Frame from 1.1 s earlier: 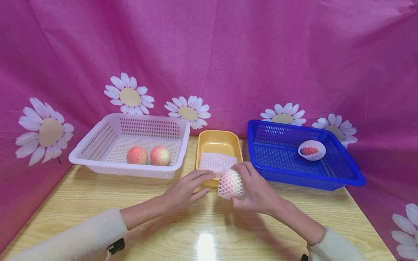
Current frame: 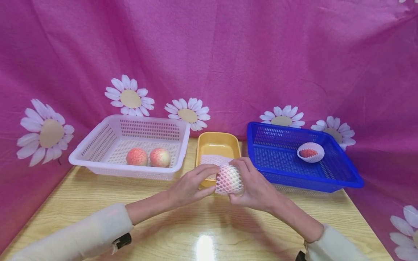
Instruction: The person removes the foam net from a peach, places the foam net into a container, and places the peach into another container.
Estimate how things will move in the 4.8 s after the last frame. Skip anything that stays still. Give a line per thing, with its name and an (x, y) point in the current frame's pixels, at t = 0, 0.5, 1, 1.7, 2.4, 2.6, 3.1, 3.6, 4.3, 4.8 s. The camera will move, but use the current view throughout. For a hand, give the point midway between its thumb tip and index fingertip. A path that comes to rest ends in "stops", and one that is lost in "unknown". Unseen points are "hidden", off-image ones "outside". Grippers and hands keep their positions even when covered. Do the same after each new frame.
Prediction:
pink and cream peach: (229, 179) (223, 180) (221, 181) (207, 168) (203, 165) (202, 167) (199, 165) (192, 160) (179, 149) (171, 143)
white foam net sleeve: (229, 179) (224, 181) (222, 182) (222, 166) (224, 145) (221, 144) (217, 146) (215, 156) (213, 156) (213, 153)
left hand: (221, 177) (222, 180) (222, 182) (214, 168) (208, 166) (207, 166) (204, 165) (198, 161) (185, 149) (178, 143)
right hand: (231, 178) (226, 178) (225, 179) (226, 164) (233, 142) (230, 141) (226, 144) (220, 156) (218, 158) (217, 148)

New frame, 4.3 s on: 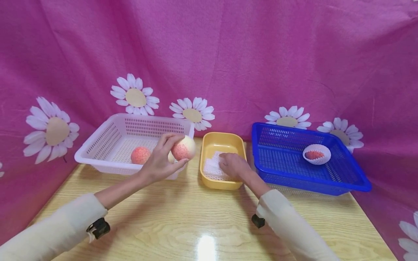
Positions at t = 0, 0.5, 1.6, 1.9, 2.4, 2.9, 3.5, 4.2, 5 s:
pink and cream peach: (184, 149) (175, 142) (171, 140) (170, 141) (168, 139) (170, 139) (172, 137) (175, 137) (177, 138)
white foam net sleeve: (218, 156) (218, 153) (229, 148) stops
left hand: (189, 149) (182, 143) (178, 140) (178, 141) (176, 139) (177, 138) (180, 136) (182, 136) (184, 136)
right hand: (222, 158) (221, 148) (212, 147) (201, 151) (186, 159) (180, 164) (176, 165) stops

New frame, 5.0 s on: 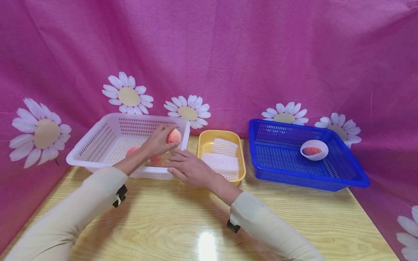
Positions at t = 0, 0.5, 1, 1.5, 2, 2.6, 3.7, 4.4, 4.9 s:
left hand: (180, 135) (181, 139) (181, 141) (181, 142) (180, 142) (179, 140) (177, 136) (192, 139) (199, 140)
right hand: (171, 166) (171, 167) (171, 167) (171, 166) (171, 167) (171, 167) (180, 157) (197, 155) (210, 152)

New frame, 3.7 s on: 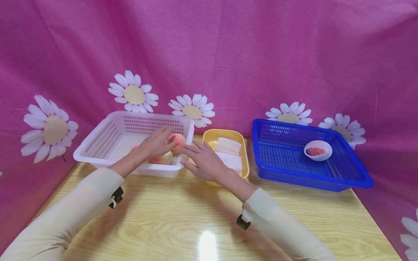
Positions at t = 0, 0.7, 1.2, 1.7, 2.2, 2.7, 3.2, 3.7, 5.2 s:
left hand: (182, 135) (196, 137) (203, 139) (211, 142) (220, 144) (230, 148) (243, 151) (253, 156) (273, 165)
right hand: (184, 155) (201, 153) (214, 151) (224, 150) (235, 150) (246, 150) (255, 150) (265, 151) (283, 150)

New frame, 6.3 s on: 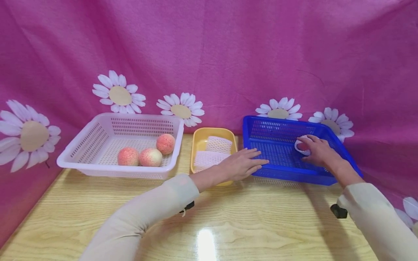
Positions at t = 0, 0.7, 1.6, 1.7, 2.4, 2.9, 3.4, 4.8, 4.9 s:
right hand: (298, 148) (304, 147) (303, 146) (303, 144) (306, 144) (305, 144) (305, 148) (298, 148) (297, 147)

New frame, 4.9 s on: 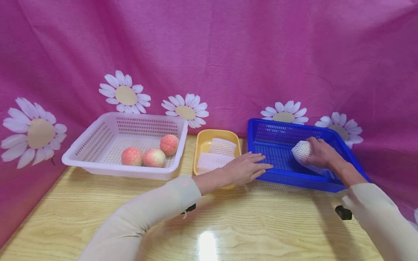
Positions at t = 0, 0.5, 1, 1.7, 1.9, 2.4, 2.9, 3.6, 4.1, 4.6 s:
pink and cream peach: (303, 152) (296, 147) (286, 147) (280, 147) (276, 146) (267, 148) (257, 149) (246, 156) (238, 162) (230, 169)
white foam net sleeve: (304, 154) (296, 148) (286, 147) (279, 147) (276, 146) (266, 148) (256, 149) (243, 156) (236, 162) (227, 169)
left hand: (268, 168) (268, 168) (269, 167) (261, 160) (258, 157) (250, 156) (242, 153) (232, 153) (222, 157) (216, 164)
right hand: (302, 151) (296, 146) (286, 147) (280, 147) (277, 147) (267, 147) (258, 149) (245, 155) (238, 161) (230, 168)

